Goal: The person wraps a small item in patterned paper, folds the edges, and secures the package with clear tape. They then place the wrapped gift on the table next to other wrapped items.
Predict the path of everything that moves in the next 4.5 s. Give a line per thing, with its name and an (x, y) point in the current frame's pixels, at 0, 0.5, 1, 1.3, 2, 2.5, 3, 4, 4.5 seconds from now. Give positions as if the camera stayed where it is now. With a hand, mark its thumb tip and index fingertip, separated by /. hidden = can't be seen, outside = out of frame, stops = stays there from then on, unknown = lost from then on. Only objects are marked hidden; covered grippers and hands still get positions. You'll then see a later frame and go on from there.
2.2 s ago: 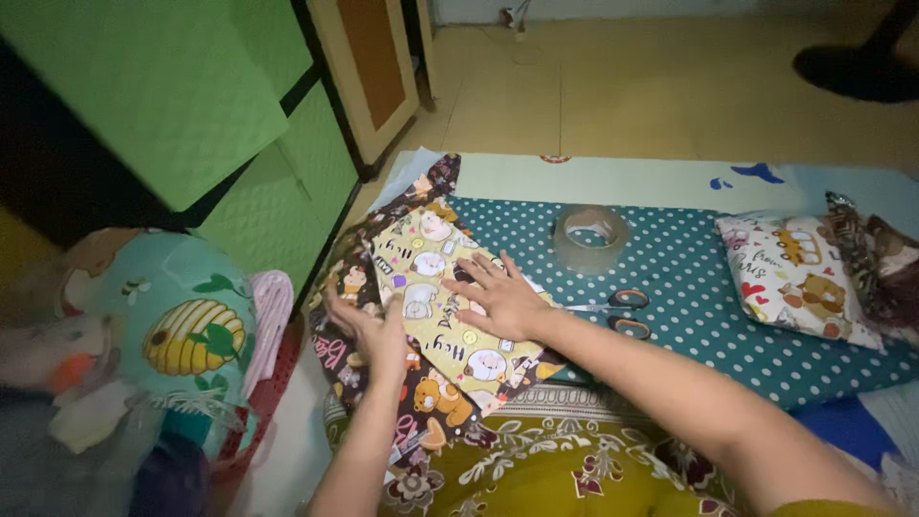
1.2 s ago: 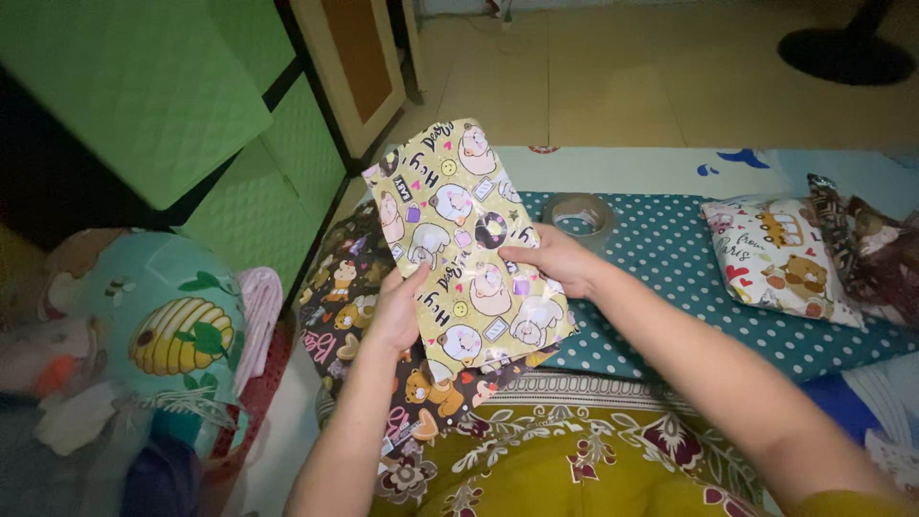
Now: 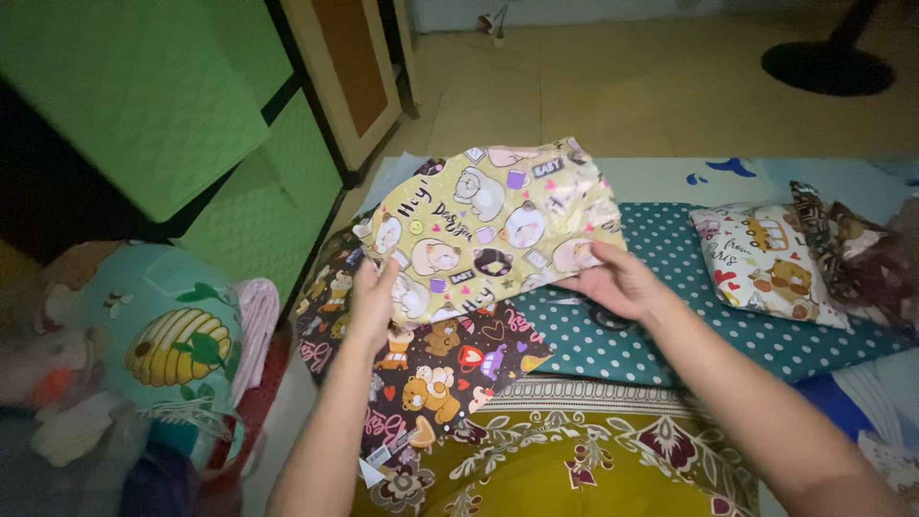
yellow patterned wrapping paper: (488, 230) (482, 250) (496, 268) (500, 273) (479, 274) (488, 313) (487, 298) stops
left hand: (396, 261)/(398, 246) (381, 239)/(383, 235) (394, 242)/(403, 249) (397, 242)/(399, 240) (370, 262)/(382, 248) (394, 363)/(415, 322) (405, 307)/(399, 314) (490, 300)/(500, 283) (490, 288)/(493, 273)
right hand: (594, 244)/(560, 229) (569, 270)/(573, 242) (584, 262)/(578, 245) (588, 274)/(582, 260) (584, 288)/(573, 279) (569, 354)/(549, 322) (572, 331)/(592, 343) (565, 330)/(563, 303) (498, 331)/(494, 273)

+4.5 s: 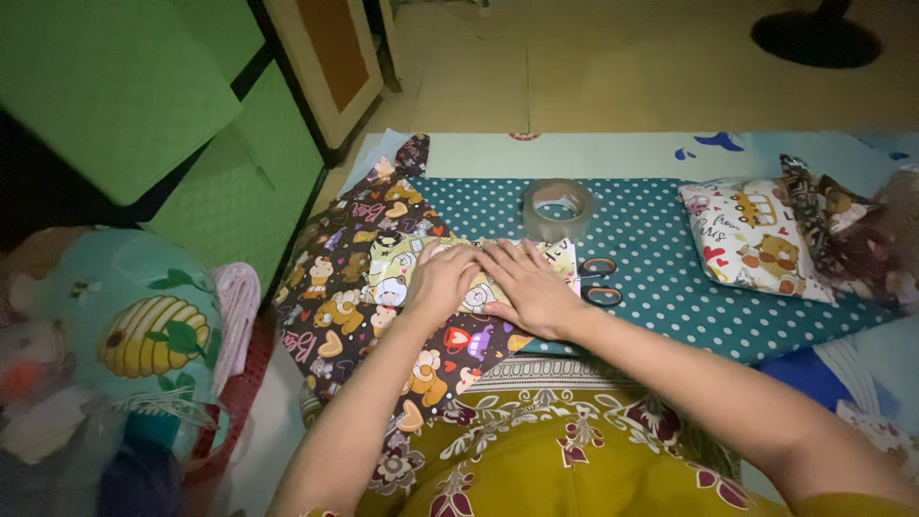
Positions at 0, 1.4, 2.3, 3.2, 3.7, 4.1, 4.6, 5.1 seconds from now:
yellow patterned wrapping paper: (472, 276) (501, 291) stops
left hand: (475, 266)/(479, 251) (502, 276)/(510, 256) (503, 267)/(508, 253) (502, 267)/(492, 265) (500, 279)/(498, 275) stops
right hand: (484, 310)/(478, 251) (629, 272)/(607, 244) (514, 300)/(517, 277) (513, 292)/(519, 279) (520, 276)/(522, 264) (571, 183)/(562, 168) (514, 213)/(519, 210) (527, 222)/(529, 223)

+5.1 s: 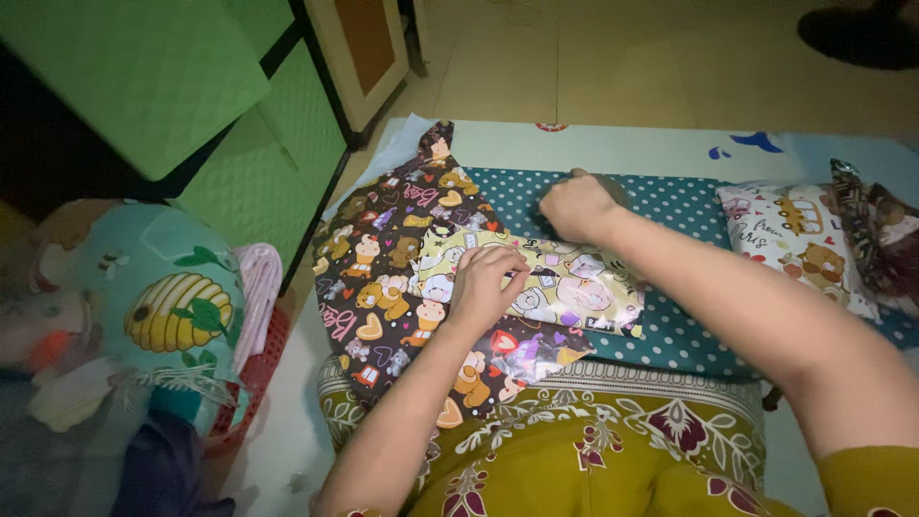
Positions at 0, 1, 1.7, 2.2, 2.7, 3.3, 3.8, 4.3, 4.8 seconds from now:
roll of clear tape: (592, 204) (601, 198) (551, 293) (542, 289) (542, 267) (539, 268) (540, 273) (539, 315) (537, 312)
right hand: (560, 217)/(562, 219) (586, 193)/(569, 184) (549, 245)/(548, 245) (543, 248)/(536, 246) (546, 248)/(537, 245) (556, 229)/(562, 214) (538, 277)/(544, 216) (546, 282)/(530, 270) (543, 269)/(531, 258)

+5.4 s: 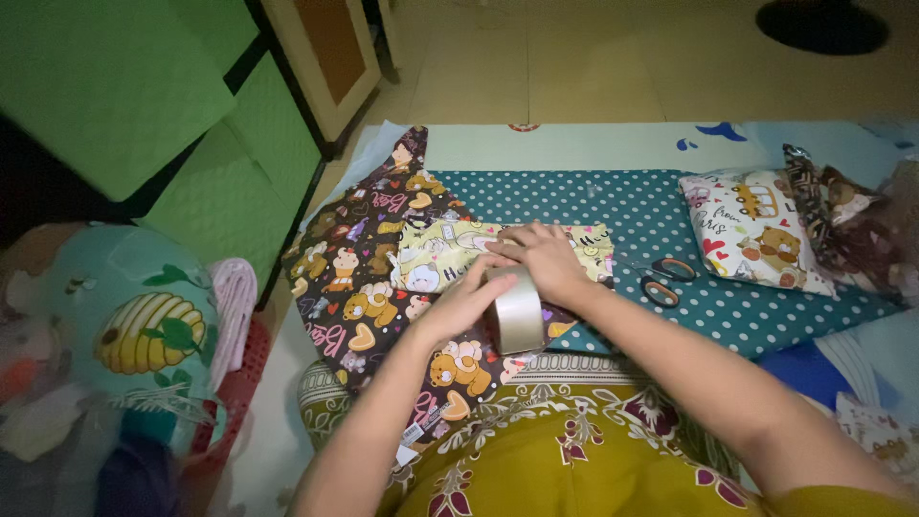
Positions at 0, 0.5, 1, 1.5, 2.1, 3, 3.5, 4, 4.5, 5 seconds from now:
yellow patterned wrapping paper: (504, 258) (513, 241) (520, 247) (520, 247) (520, 247) (520, 247) (520, 247) (522, 251) (532, 249) (533, 256)
roll of clear tape: (514, 310) (496, 305) (489, 310) (488, 310) (486, 310) (476, 317) (473, 324) (474, 323) (459, 327) (432, 230)
black-handled scissors: (653, 277) (653, 277) (653, 277) (688, 312) (578, 288) (571, 285) (648, 242) (663, 232) stops
left hand: (509, 280)/(508, 267) (489, 265)/(500, 270) (485, 272)/(505, 271) (480, 270)/(501, 271) (478, 269)/(502, 272) (469, 269)/(497, 278) (469, 277)/(498, 284) (472, 278)/(498, 286) (451, 285)/(475, 286) (419, 189)/(439, 185)
right hand: (512, 268)/(492, 246) (504, 247)/(499, 227) (663, 279)/(653, 252) (692, 338)/(676, 300) (567, 279)/(568, 305) (564, 285)/(555, 300) (644, 238)/(644, 225) (503, 272)/(493, 230) (514, 272)/(504, 228) (518, 280)/(503, 239)

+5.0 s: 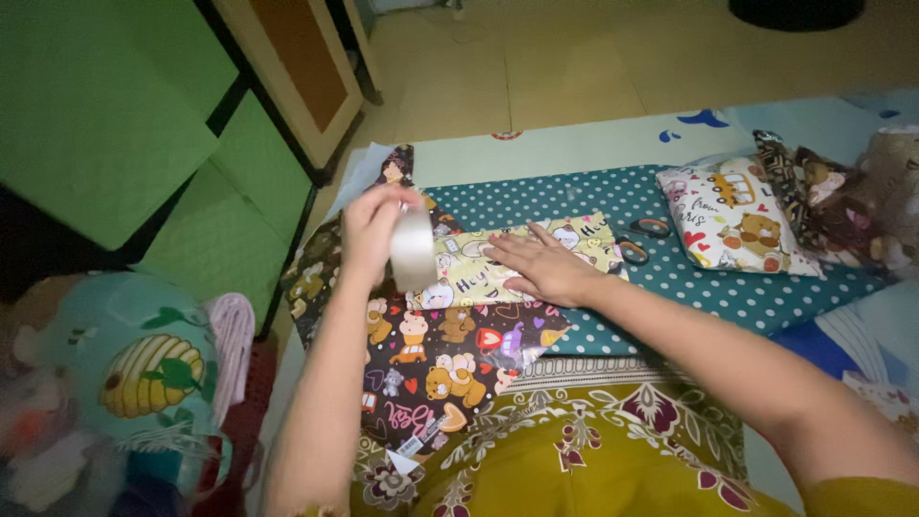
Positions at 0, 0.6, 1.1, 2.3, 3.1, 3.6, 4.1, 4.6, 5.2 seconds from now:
yellow patterned wrapping paper: (513, 264) (533, 255) (529, 270) (531, 281) (555, 289) (559, 287) (566, 285) (559, 287) (556, 286)
roll of clear tape: (412, 248) (460, 194) (468, 205) stops
left hand: (396, 210)/(416, 204) (504, 196)/(508, 189) (506, 208)/(515, 206) (557, 239)/(557, 231) (534, 217)/(537, 218) (520, 216)/(534, 220) (530, 216)/(541, 217) (545, 228)/(544, 223) (540, 225)/(537, 214)
right hand: (504, 288)/(485, 249) (516, 308)/(502, 253) (549, 312)/(516, 288) (607, 288)/(597, 304) (574, 225)/(559, 228) (577, 226)/(562, 232) (572, 219)/(566, 222) stops

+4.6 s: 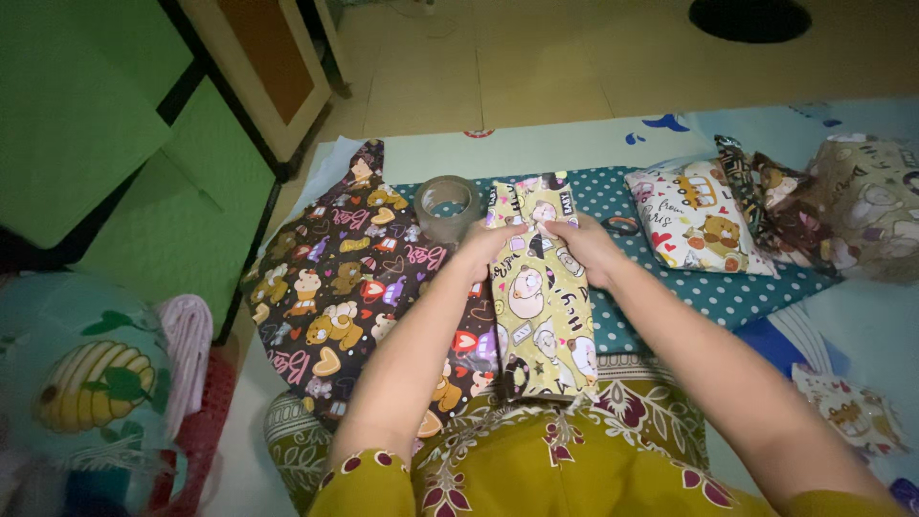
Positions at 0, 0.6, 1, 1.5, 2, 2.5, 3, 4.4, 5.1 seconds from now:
yellow patterned wrapping paper: (540, 289) (536, 288) (544, 283) (541, 303) (510, 301) (494, 296) (472, 306) (483, 309) (474, 313)
roll of clear tape: (448, 207) (448, 207) (448, 207) (448, 207) (448, 207) (448, 207) (448, 207) (449, 210) (517, 218)
left hand: (525, 230)/(523, 226) (519, 227)/(516, 216) (510, 223)/(516, 215) (496, 215)/(513, 217) (524, 230)/(525, 214) (520, 231)/(520, 236) (504, 257)/(500, 231) (454, 241)/(447, 210) (525, 242)/(519, 227)
right hand: (550, 223)/(545, 222) (550, 227)/(544, 221) (558, 224)/(550, 217) (567, 231)/(552, 227) (600, 225)/(567, 238) (558, 263)/(545, 229) (517, 285)/(528, 231) (533, 296)/(513, 255) (526, 301)/(518, 287)

